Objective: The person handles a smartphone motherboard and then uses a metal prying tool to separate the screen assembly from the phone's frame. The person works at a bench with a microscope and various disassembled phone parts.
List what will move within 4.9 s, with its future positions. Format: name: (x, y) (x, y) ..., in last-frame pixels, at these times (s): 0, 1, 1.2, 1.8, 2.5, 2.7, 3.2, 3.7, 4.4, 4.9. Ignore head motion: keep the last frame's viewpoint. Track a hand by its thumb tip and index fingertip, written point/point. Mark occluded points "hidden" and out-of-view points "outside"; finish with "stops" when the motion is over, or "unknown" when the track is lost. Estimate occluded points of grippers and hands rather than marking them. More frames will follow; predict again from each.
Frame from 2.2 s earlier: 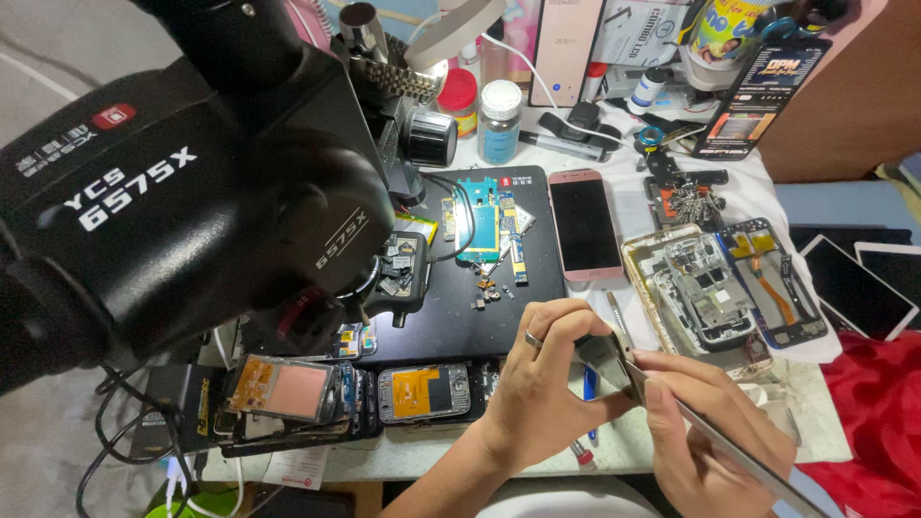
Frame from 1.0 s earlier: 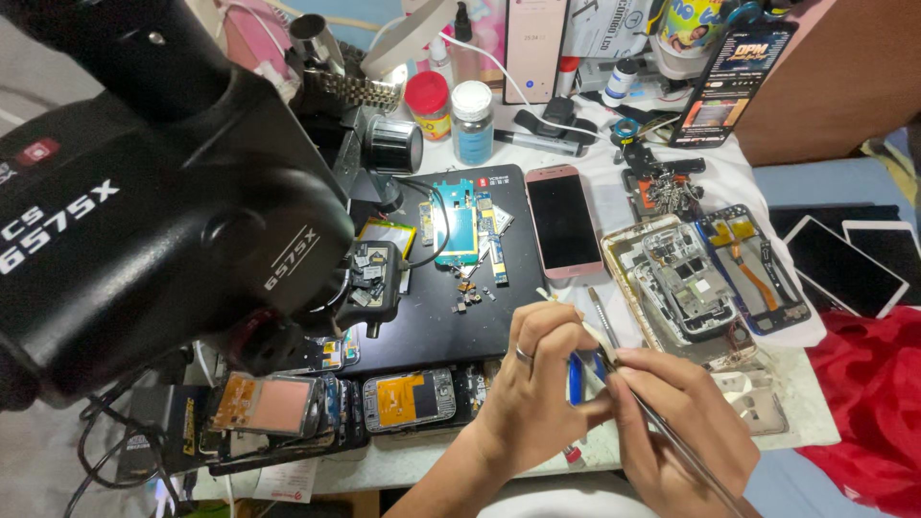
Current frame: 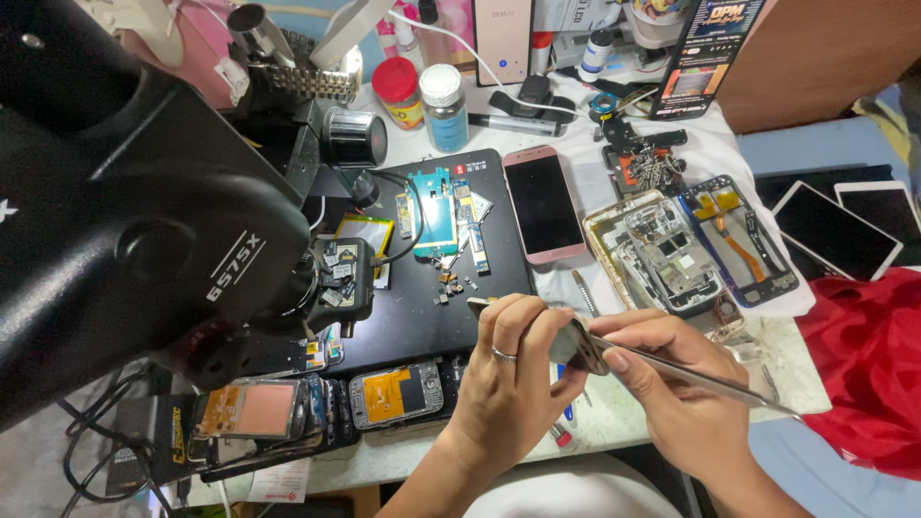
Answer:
gold smartphone with cracked screen: (567, 342) (557, 337) (564, 343) (556, 353) (554, 353) (554, 354) (551, 358) (549, 356) (549, 344) (540, 339)
curved metal tweezers (prying tool): (694, 377) (700, 339) (704, 333) (690, 332) (683, 330) (681, 328) (673, 335) (678, 338) (654, 338) (633, 340)
left hand: (579, 366)/(566, 311) (583, 371)/(576, 307) (568, 382)/(562, 302) (564, 386)/(547, 321) (559, 387)/(546, 323) (559, 385)/(543, 324) (547, 377)/(538, 343) (543, 377)/(535, 334) (521, 351)/(535, 328) (514, 352)/(528, 315)
right hand: (613, 351)/(609, 338) (642, 331)/(625, 321) (647, 324)/(630, 319) (641, 328)/(623, 327) (636, 329)/(620, 328) (634, 328)/(615, 328) (638, 340)/(624, 338) (634, 331)/(619, 332) (640, 345)/(632, 312) (633, 346)/(635, 327)

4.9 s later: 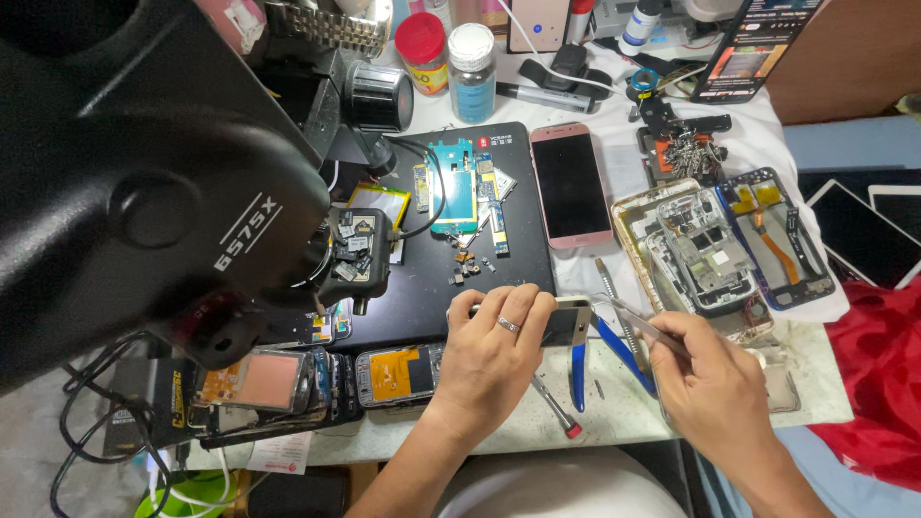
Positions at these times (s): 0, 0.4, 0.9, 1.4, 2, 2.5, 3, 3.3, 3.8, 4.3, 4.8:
gold smartphone with cracked screen: (558, 325) (560, 328) (564, 335) (564, 340) (564, 341) (568, 337) (570, 339) (571, 340) (575, 339) (573, 342) (535, 334)
curved metal tweezers (prying tool): (653, 332) (647, 331) (649, 326) (651, 330) (651, 331) (654, 331) (657, 332) (656, 332) (647, 336) (647, 337) (651, 304)
left hand: (529, 337)/(548, 300) (538, 351)/(550, 306) (543, 361)/(554, 317) (545, 356)/(552, 322) (543, 356)/(551, 321) (539, 342)/(556, 317) (542, 348)/(556, 323) (543, 346)/(557, 323) (546, 346)/(561, 331) (544, 349)/(556, 332) (546, 364)/(519, 305)
right hand: (653, 339)/(656, 319) (644, 335)/(649, 319) (661, 349)/(657, 326) (659, 346)/(659, 329) (662, 352)/(659, 334) (678, 359)/(664, 330) (659, 344)/(658, 327) (653, 344)/(653, 329) (656, 350)/(652, 335) (656, 352)/(654, 332) (659, 326)/(651, 306)

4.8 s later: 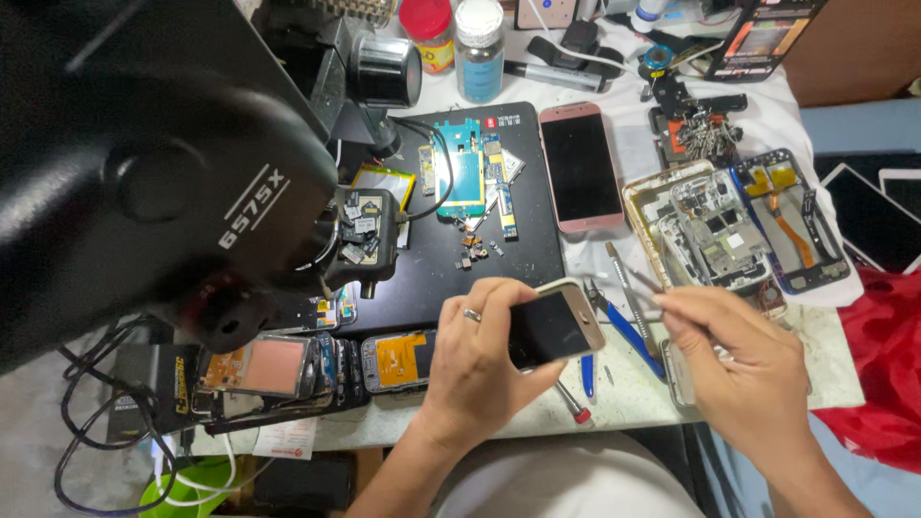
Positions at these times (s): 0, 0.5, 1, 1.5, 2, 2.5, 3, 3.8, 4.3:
gold smartphone with cracked screen: (544, 328) (532, 328) (551, 354) (554, 365) (564, 372) (562, 326) (549, 333) (551, 344) (568, 328)
curved metal tweezers (prying tool): (662, 298) (640, 346) (609, 314) (603, 326) (624, 348) (637, 360) (618, 368) (597, 383) (626, 366)
left hand: (555, 358)/(529, 298) (555, 367)/(511, 297) (561, 390)/(537, 320) (563, 405)/(550, 331) (567, 415)/(577, 344) (549, 413)/(515, 336) (573, 434)/(523, 356) (584, 406)/(515, 336) (553, 412)/(536, 338)
right hand: (670, 320)/(663, 300) (638, 362)/(641, 346) (598, 318)/(582, 306) (596, 332)/(571, 321) (614, 353)/(589, 340) (619, 377)/(612, 360) (595, 397)/(595, 375) (574, 417)/(575, 398) (612, 399)/(600, 359)

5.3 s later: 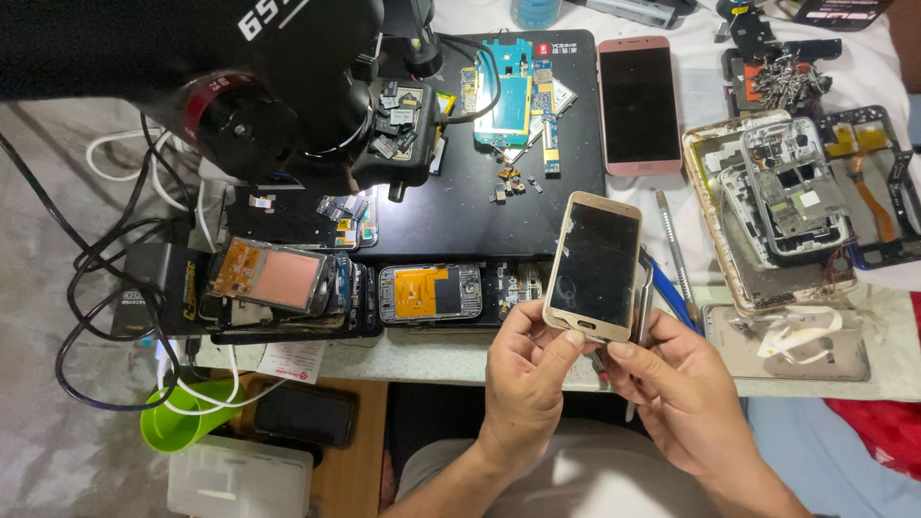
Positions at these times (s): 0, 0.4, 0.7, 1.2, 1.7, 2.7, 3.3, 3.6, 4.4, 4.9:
gold smartphone with cracked screen: (594, 268) (590, 269) (592, 269) (594, 268) (583, 270) (570, 274) (562, 296) (565, 307) stops
curved metal tweezers (prying tool): (642, 319) (624, 353) (623, 368) (606, 380) (610, 334) (630, 323) (617, 353) (582, 365) (566, 364) (563, 364)
left hand: (575, 332)/(572, 307) (574, 338)/(565, 311) (578, 339)/(570, 314) (573, 334)/(567, 311) (562, 329)/(551, 304) (544, 324)/(538, 306) (513, 337)/(526, 315) (526, 345)/(534, 331) (532, 352)/(528, 336) (531, 350)/(529, 338)
right hand: (625, 351)/(615, 328) (616, 359)/(631, 317) (615, 360)/(613, 317) (598, 348)/(607, 320) (622, 354)/(622, 319) (651, 340)/(647, 313) (626, 362)/(627, 336) (602, 378)/(591, 349) (614, 398)/(582, 358) (607, 392)/(571, 356)

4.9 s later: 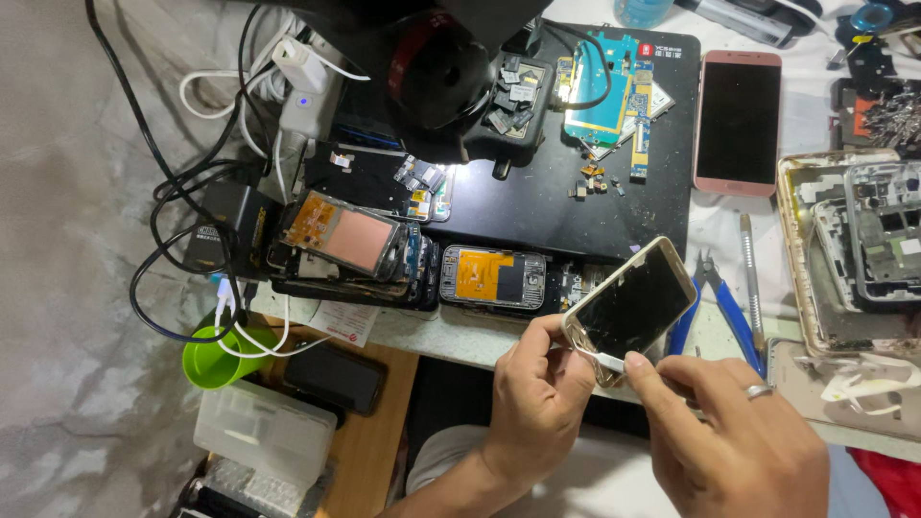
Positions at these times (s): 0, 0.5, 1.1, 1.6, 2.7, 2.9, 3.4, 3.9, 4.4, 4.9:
gold smartphone with cracked screen: (630, 308) (631, 299) (636, 306) (640, 303) (641, 297) (642, 294) (643, 292) (648, 294) (645, 298) (639, 301)
curved metal tweezers (prying tool): (622, 366) (621, 357) (619, 353) (622, 352) (624, 357) (630, 356) (629, 355) (633, 351) (641, 352) (671, 354)
left hand: (589, 347)/(584, 334) (589, 341)/(587, 336) (587, 339)/(590, 329) (592, 336)/(592, 332) (605, 345)/(595, 340) (601, 344)/(594, 341) (602, 341)/(603, 332) (603, 342)/(607, 326) (583, 328)/(603, 330) (568, 332)/(602, 323)
right hand: (662, 401)/(634, 358) (648, 382)/(627, 352) (642, 380)/(627, 347) (641, 380)/(631, 347) (656, 388)/(638, 350) (662, 389)/(643, 351) (658, 387)/(638, 348) (660, 380)/(646, 345) (665, 375)/(649, 342) (680, 360)/(666, 332)

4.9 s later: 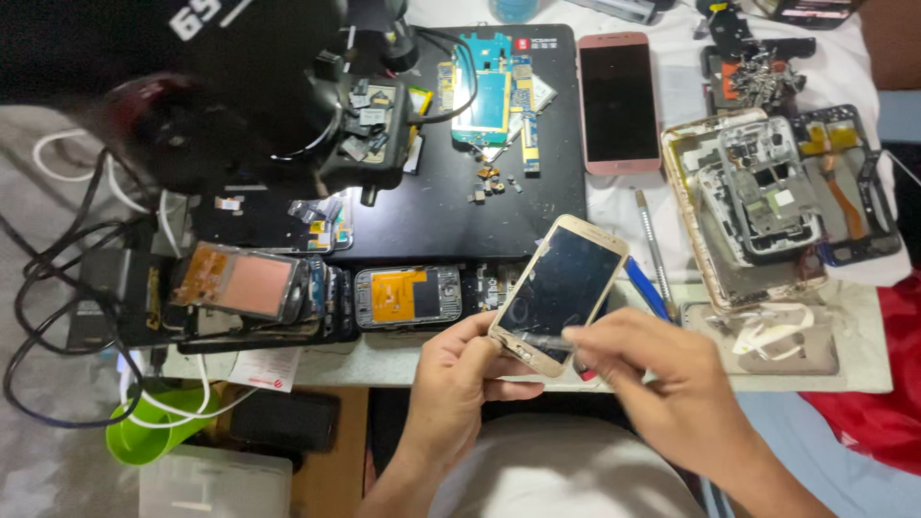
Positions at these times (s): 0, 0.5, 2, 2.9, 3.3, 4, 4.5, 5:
gold smartphone with cracked screen: (558, 295) (533, 269) (581, 288) (571, 293) (600, 299) (560, 285) (553, 282) (562, 289)
curved metal tweezers (prying tool): (587, 345) (630, 248) hidden hidden hidden (604, 275) stops
left hand: (495, 338)/(528, 323) (486, 322)/(511, 308) (520, 342)/(557, 336) (516, 355)/(543, 347) (513, 356)/(543, 345) (525, 353)/(542, 343) (525, 356)/(541, 342) (529, 359)/(547, 344)
right hand: (598, 349)/(579, 325) (657, 284)/(638, 239) (632, 261)/(585, 271) (618, 264)/(577, 287) (596, 311)/(650, 272) (552, 370)/(545, 329) (547, 355)/(547, 337) (544, 353)/(552, 342)

